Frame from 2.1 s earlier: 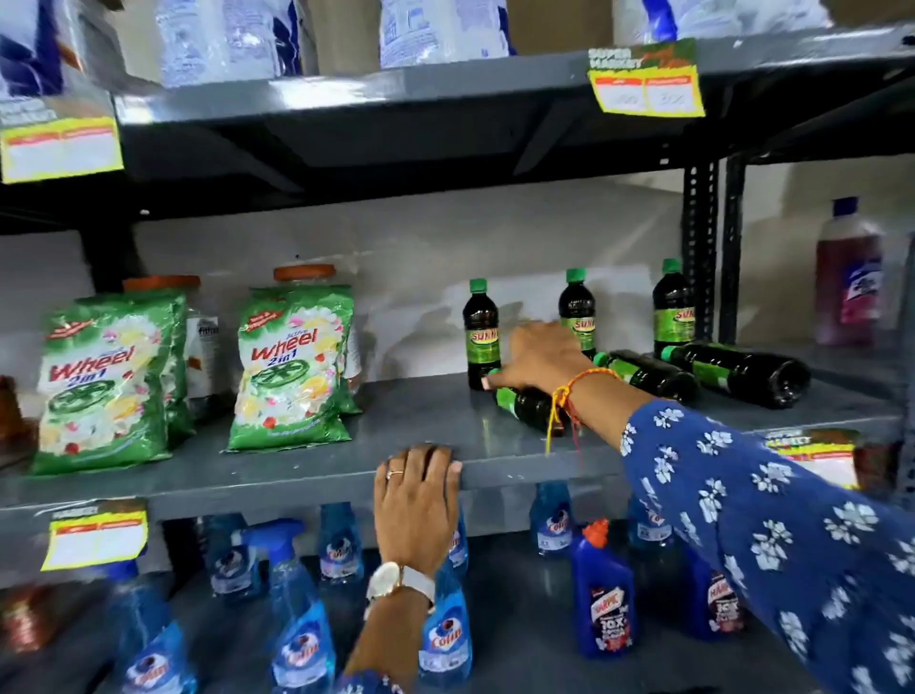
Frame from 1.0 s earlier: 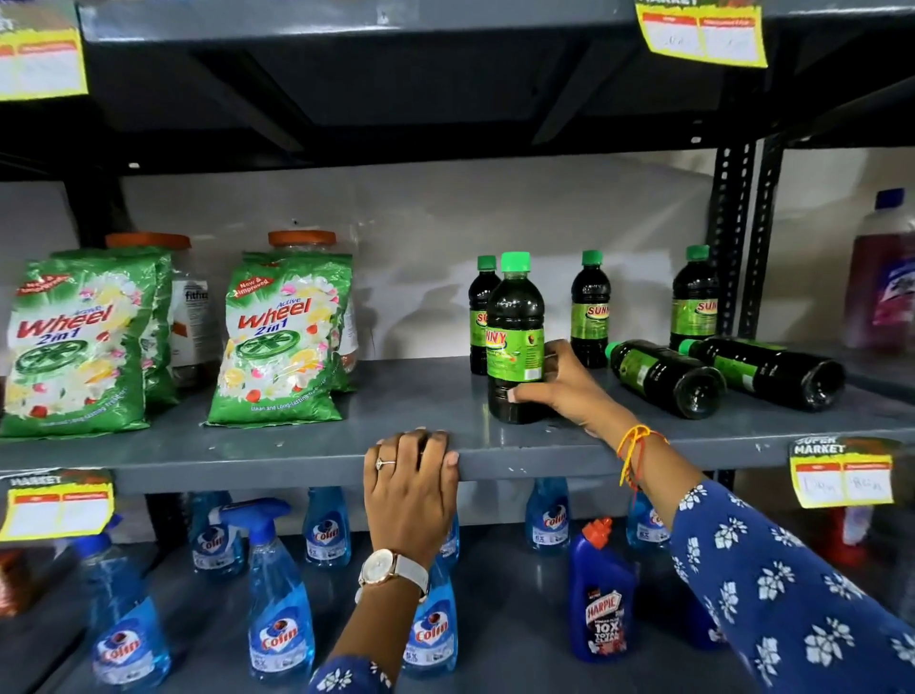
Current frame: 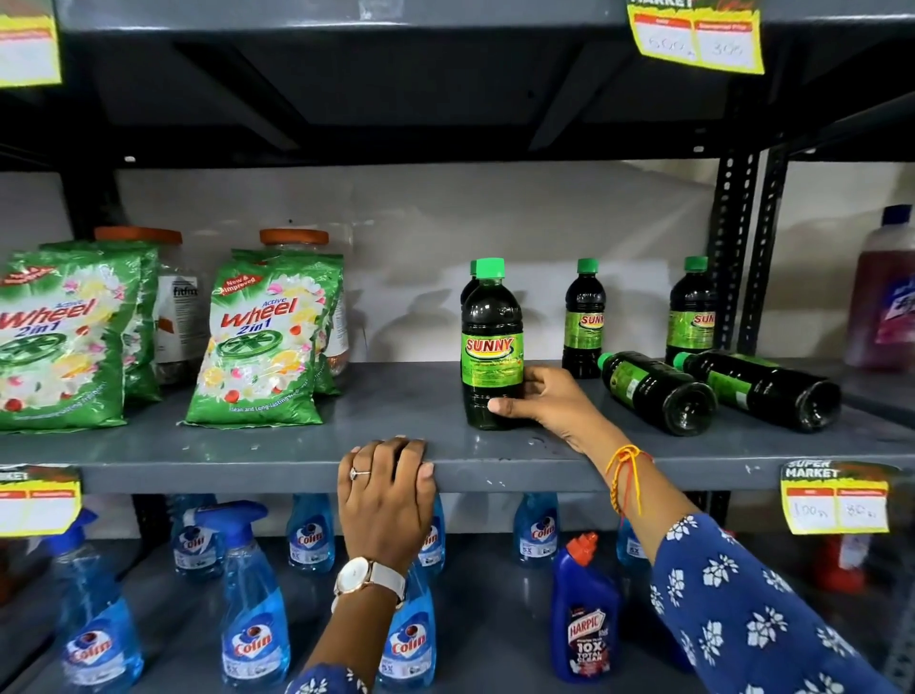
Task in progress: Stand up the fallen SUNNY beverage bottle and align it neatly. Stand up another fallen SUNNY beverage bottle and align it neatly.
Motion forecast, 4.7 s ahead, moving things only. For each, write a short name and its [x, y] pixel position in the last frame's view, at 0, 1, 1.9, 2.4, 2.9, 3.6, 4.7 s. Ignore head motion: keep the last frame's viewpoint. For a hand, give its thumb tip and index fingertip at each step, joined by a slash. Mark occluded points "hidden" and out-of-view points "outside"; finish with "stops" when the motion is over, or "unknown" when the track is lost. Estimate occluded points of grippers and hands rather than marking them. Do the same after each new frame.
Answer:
dark SUNNY bottle with green cap: [656, 392] [656, 392] [639, 341] [641, 346] [640, 347] [653, 352] [673, 362]
left hand: [420, 451]/[408, 444] [487, 463]/[471, 435] [620, 425]/[608, 448] [621, 426]/[609, 452] [620, 426]/[609, 451] [613, 428]/[605, 452] [788, 446]/[763, 423]
right hand: [488, 409]/[493, 380] [538, 388]/[552, 363] [627, 363]/[650, 338] [620, 393]/[658, 361] [630, 390]/[656, 353] [635, 403]/[664, 360] [747, 343]/[774, 341]

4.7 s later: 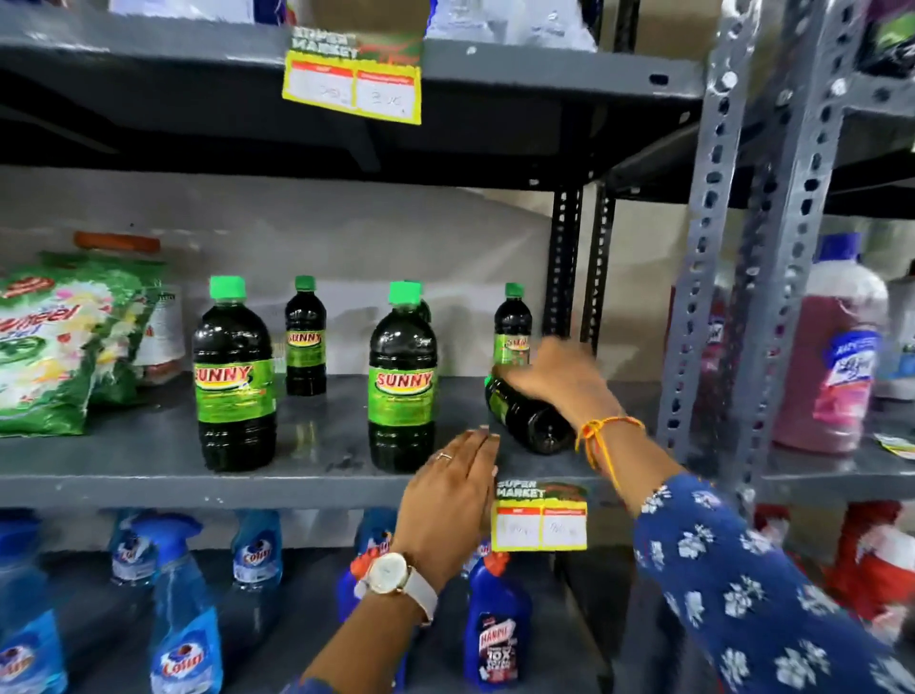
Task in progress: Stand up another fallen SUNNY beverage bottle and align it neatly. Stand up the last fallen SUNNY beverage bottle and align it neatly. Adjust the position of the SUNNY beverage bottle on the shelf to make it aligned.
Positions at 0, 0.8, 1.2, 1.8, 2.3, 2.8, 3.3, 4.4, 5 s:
dark SUNNY bottle with green cap: [526, 414] [538, 374] [532, 371] [527, 371] [530, 371] [530, 373] [540, 381] stops
left hand: [491, 467]/[493, 444] [488, 486]/[488, 467] [490, 482]/[485, 466] [483, 477]/[484, 463] [480, 477]/[484, 466] [489, 482]/[485, 477] [483, 474]/[484, 484] [280, 420]/[209, 417] [274, 421]/[222, 422]
right hand: [491, 368]/[530, 367] [521, 406]/[555, 373] [524, 405]/[545, 376] [529, 411]/[537, 387] [518, 406]/[535, 376] [525, 420]/[542, 388] [540, 435]/[550, 400] [346, 449]/[429, 394] [359, 448]/[428, 402]

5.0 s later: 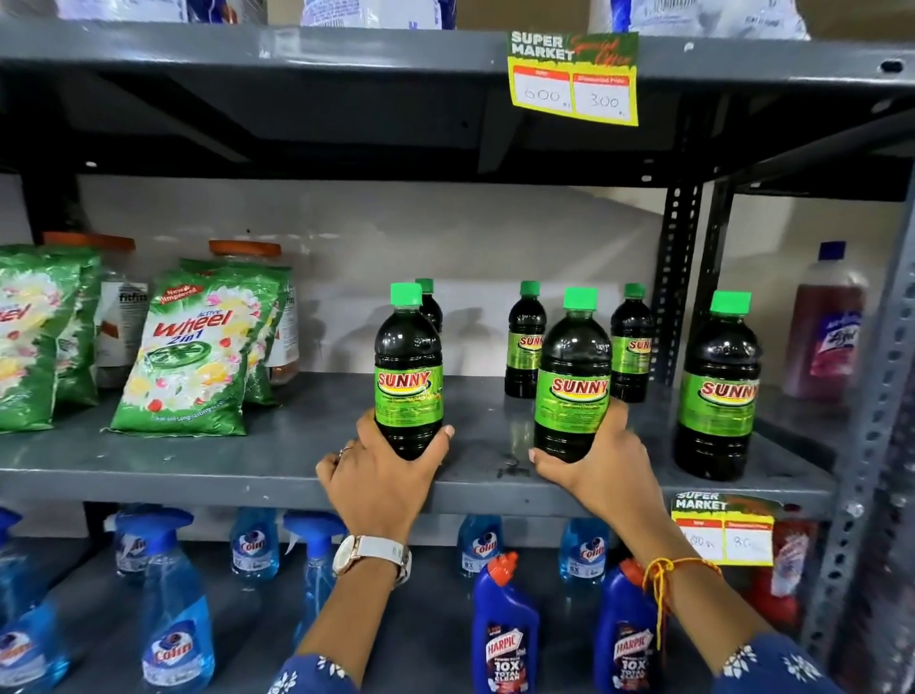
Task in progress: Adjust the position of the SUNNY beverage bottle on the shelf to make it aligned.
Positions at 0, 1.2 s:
left hand: [447, 427]/[385, 426] [609, 444]/[512, 396]
right hand: [530, 455]/[593, 409] [697, 473]/[720, 424]

